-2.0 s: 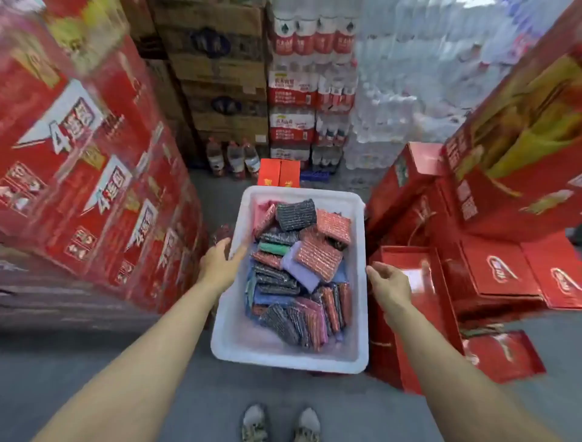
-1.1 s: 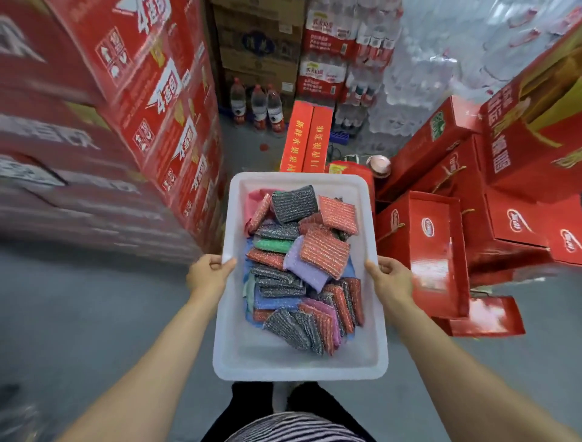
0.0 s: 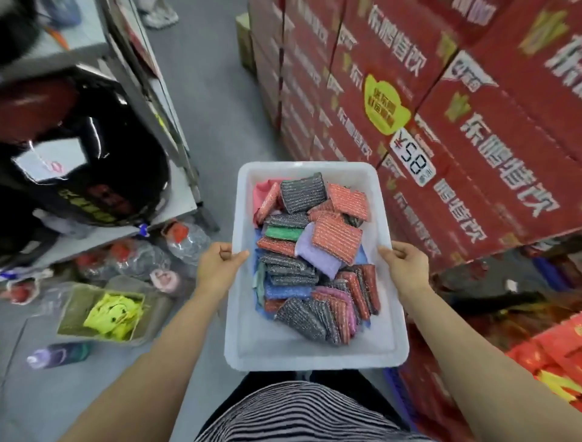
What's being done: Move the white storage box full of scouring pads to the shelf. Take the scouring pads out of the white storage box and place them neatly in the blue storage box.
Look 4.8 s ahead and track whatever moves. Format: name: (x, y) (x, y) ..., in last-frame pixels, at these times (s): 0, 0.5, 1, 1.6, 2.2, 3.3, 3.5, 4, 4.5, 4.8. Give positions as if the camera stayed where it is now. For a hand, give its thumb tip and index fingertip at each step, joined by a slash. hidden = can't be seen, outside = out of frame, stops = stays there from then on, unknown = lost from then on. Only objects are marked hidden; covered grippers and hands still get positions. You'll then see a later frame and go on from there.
white storage box: (315, 265) (276, 120) (220, 8) outside outside outside outside outside outside outside
gray scouring pad: (293, 281) (293, 281) (293, 281) (293, 281) (293, 281) (293, 281) (293, 281) (293, 281) outside outside
gray scouring pad: (289, 271) (289, 271) (289, 271) (289, 271) (289, 271) (289, 271) (289, 271) (289, 271) (114, 32) outside
red scouring pad: (276, 246) (276, 246) (276, 246) (276, 246) (276, 246) (276, 246) (276, 246) (276, 246) outside outside
left hand: (247, 252)/(236, 252) (217, 114)/(207, 119) (163, 6)/(155, 14) outside outside outside outside outside outside outside
right hand: (382, 247)/(381, 253) (323, 88)/(328, 90) outside outside outside outside outside outside outside outside

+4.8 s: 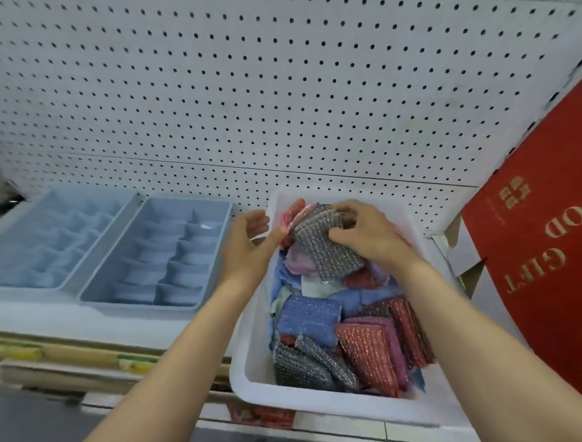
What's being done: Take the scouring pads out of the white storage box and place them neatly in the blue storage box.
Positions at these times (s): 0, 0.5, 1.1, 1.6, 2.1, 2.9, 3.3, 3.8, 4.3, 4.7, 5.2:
gray scouring pad: (327, 246) (305, 224) (184, 197) (170, 205) (176, 201) (186, 195) stops
gray scouring pad: (289, 248) (272, 212) (142, 195) (102, 194) (130, 192) (174, 202) (174, 199) (183, 201) stops
gray scouring pad: hidden hidden hidden hidden hidden (109, 187) (120, 187) (132, 190) (171, 195) (174, 207) (181, 206)
red scouring pad: (300, 219) (253, 203) (116, 180) (69, 185) (105, 180) (86, 180) (97, 179) (109, 179) (121, 183) (127, 185) (136, 191)
left hand: (283, 226)/(264, 213) (289, 209)/(284, 206) (140, 191)/(142, 187) (90, 187)/(95, 189) (122, 186)/(126, 186) (98, 182)/(109, 182) (109, 182)/(120, 183) (120, 183)/(130, 184) (114, 180)/(122, 180) (120, 183)/(130, 184) (128, 186)/(137, 187)
right hand: (327, 232)/(329, 207) (307, 208)/(304, 211) (180, 191)/(181, 191) (169, 201)/(170, 193) (132, 174)/(146, 182) (173, 205)/(176, 206) (182, 194)/(182, 189) (150, 178)/(159, 186) (184, 193)/(185, 189) (188, 211)/(182, 206) (155, 181)/(162, 185)

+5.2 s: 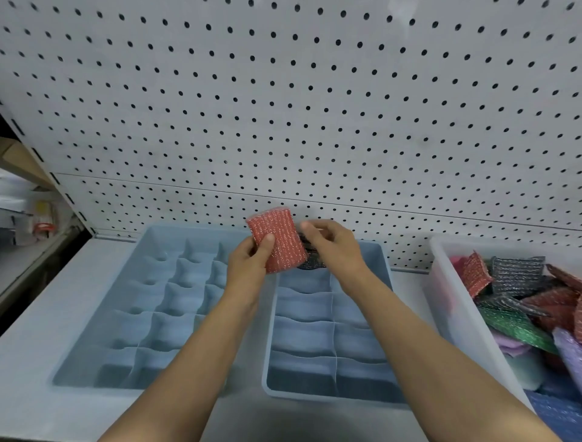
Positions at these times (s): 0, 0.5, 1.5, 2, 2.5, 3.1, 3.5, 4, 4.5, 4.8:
red scouring pad: (276, 240) (308, 263) (315, 271) stops
red scouring pad: hidden hidden hidden hidden outside outside outside outside (410, 268) (314, 277)
red scouring pad: hidden hidden hidden hidden hidden hidden hidden (518, 249) (282, 215) (247, 225)
gray scouring pad: hidden hidden hidden hidden hidden hidden hidden (522, 260) (260, 227) (220, 238)
red scouring pad: outside outside outside (554, 323) (548, 279) (487, 283) (482, 276) (475, 293) (292, 247) (266, 257)
red scouring pad: (565, 278) (565, 278) (565, 278) (557, 282) (549, 249) (474, 244) (467, 236) (448, 225) (234, 200) (207, 210)
left hand: (269, 234)/(275, 234) (283, 271)/(284, 263) (329, 250)/(307, 231) outside/(556, 283) outside/(524, 284) (528, 278)/(497, 268) (522, 272)/(494, 264) (548, 267)/(488, 253) (288, 219)/(271, 220) (247, 228)/(241, 228)
right hand: (303, 227)/(302, 230) (318, 267)/(319, 258) (415, 249)/(413, 230) outside outside (564, 329)/(575, 301) outside (548, 265)/(540, 261) (374, 251)/(379, 245) (311, 267)/(316, 255)

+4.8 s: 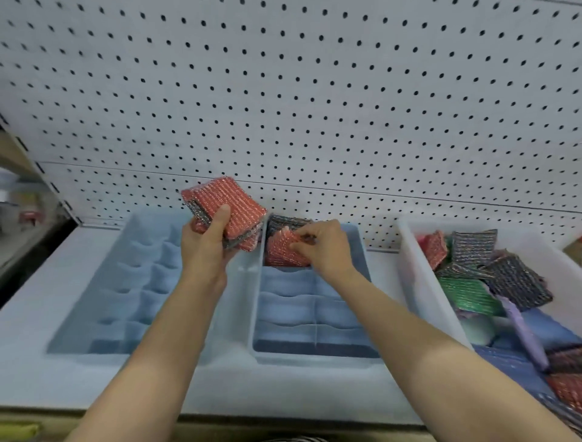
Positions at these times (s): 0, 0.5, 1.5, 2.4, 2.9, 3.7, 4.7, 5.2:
red scouring pad: (227, 206) (249, 218) (280, 261) (287, 256) stops
gray scouring pad: (202, 216) (220, 220) (227, 231) (287, 266) stops
red scouring pad: (248, 239) (255, 255) (250, 247) (245, 241) (249, 250) (286, 242) (283, 272) (283, 272)
red scouring pad: (190, 195) (214, 201) (215, 203) (231, 202) (243, 209) (232, 224) (263, 245) (289, 274)
left hand: (227, 208)/(222, 210) (245, 219)/(242, 219) (219, 222)/(220, 222) (228, 222)/(224, 217) (234, 228)/(233, 224) (214, 226)/(217, 228) (241, 243)/(247, 246) (266, 283)/(267, 273)
right hand: (290, 246)/(294, 235) (286, 216)/(287, 220) (292, 265)/(289, 257) (296, 267)/(298, 257) (285, 226)/(285, 234) (295, 245)/(303, 238) (278, 233)/(281, 242) (294, 276)/(302, 269)

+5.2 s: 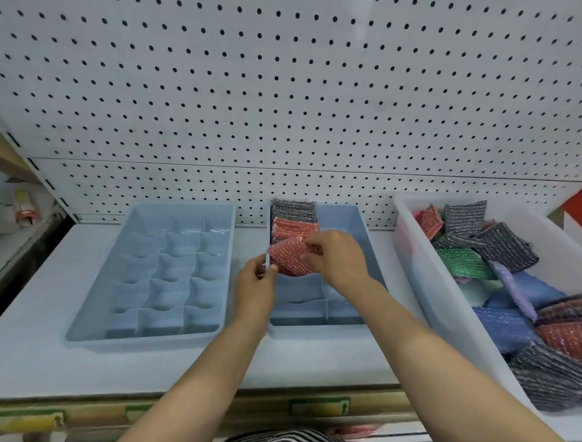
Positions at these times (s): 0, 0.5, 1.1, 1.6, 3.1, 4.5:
green scouring pad: (466, 263) (466, 263) (466, 263) (466, 263) (472, 263) (288, 281)
gray scouring pad: (465, 220) (465, 220) (467, 222) (469, 224) (497, 185) (221, 216)
gray scouring pad: (458, 242) (458, 242) (458, 242) (445, 236) (454, 223) (252, 255)
green scouring pad: hidden hidden hidden (442, 218) (408, 200) (205, 235)
left hand: (272, 264)/(271, 255) (272, 263)/(270, 252) (338, 224)/(317, 207) (461, 210)/(443, 200) (452, 204)/(422, 200) (249, 230)/(228, 224)
right hand: (299, 255)/(306, 249) (289, 260)/(289, 249) (424, 211)/(431, 177) (455, 245)/(452, 219) (469, 266)/(457, 246) (291, 276)/(291, 260)

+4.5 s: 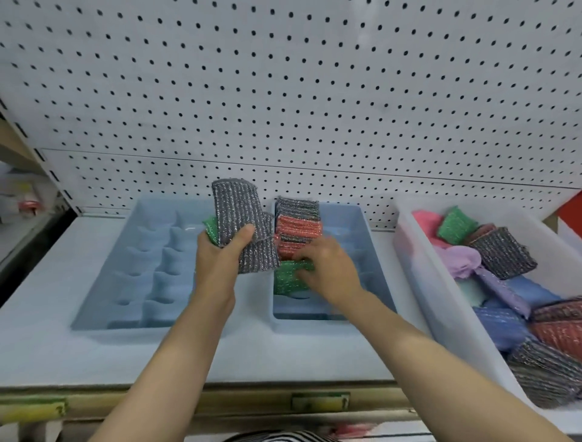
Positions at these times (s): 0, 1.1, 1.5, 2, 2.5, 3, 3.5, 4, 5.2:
green scouring pad: (292, 277) (283, 265) stops
gray scouring pad: (236, 206) (291, 290) (295, 294) stops
gray scouring pad: (258, 250) (253, 238) (281, 246) (303, 265) (299, 273) (289, 285) (281, 287) (296, 295) (296, 295)
green scouring pad: (212, 229) (215, 227) (243, 232) (233, 225) (232, 227) (241, 233) (245, 234) (277, 245) (294, 301)
red scouring pad: hidden (261, 264) (262, 244) (263, 222) (262, 222) (269, 228) (274, 231) (301, 243) (259, 248)
left hand: (256, 224)/(234, 219) (251, 230)/(230, 222) (272, 239)/(257, 224) (226, 219)/(220, 210) (225, 221)/(218, 211) (235, 227)/(230, 218) (238, 229)/(232, 219) (272, 237)/(265, 228) (244, 235)/(241, 230)
right hand: (294, 272)/(294, 257) (303, 283)/(301, 273) (281, 239)/(283, 245) (305, 256)/(316, 245) (307, 265)/(310, 248) (298, 274)/(300, 263) (282, 288)/(282, 280) (280, 249)/(291, 241) (299, 296)/(299, 283)

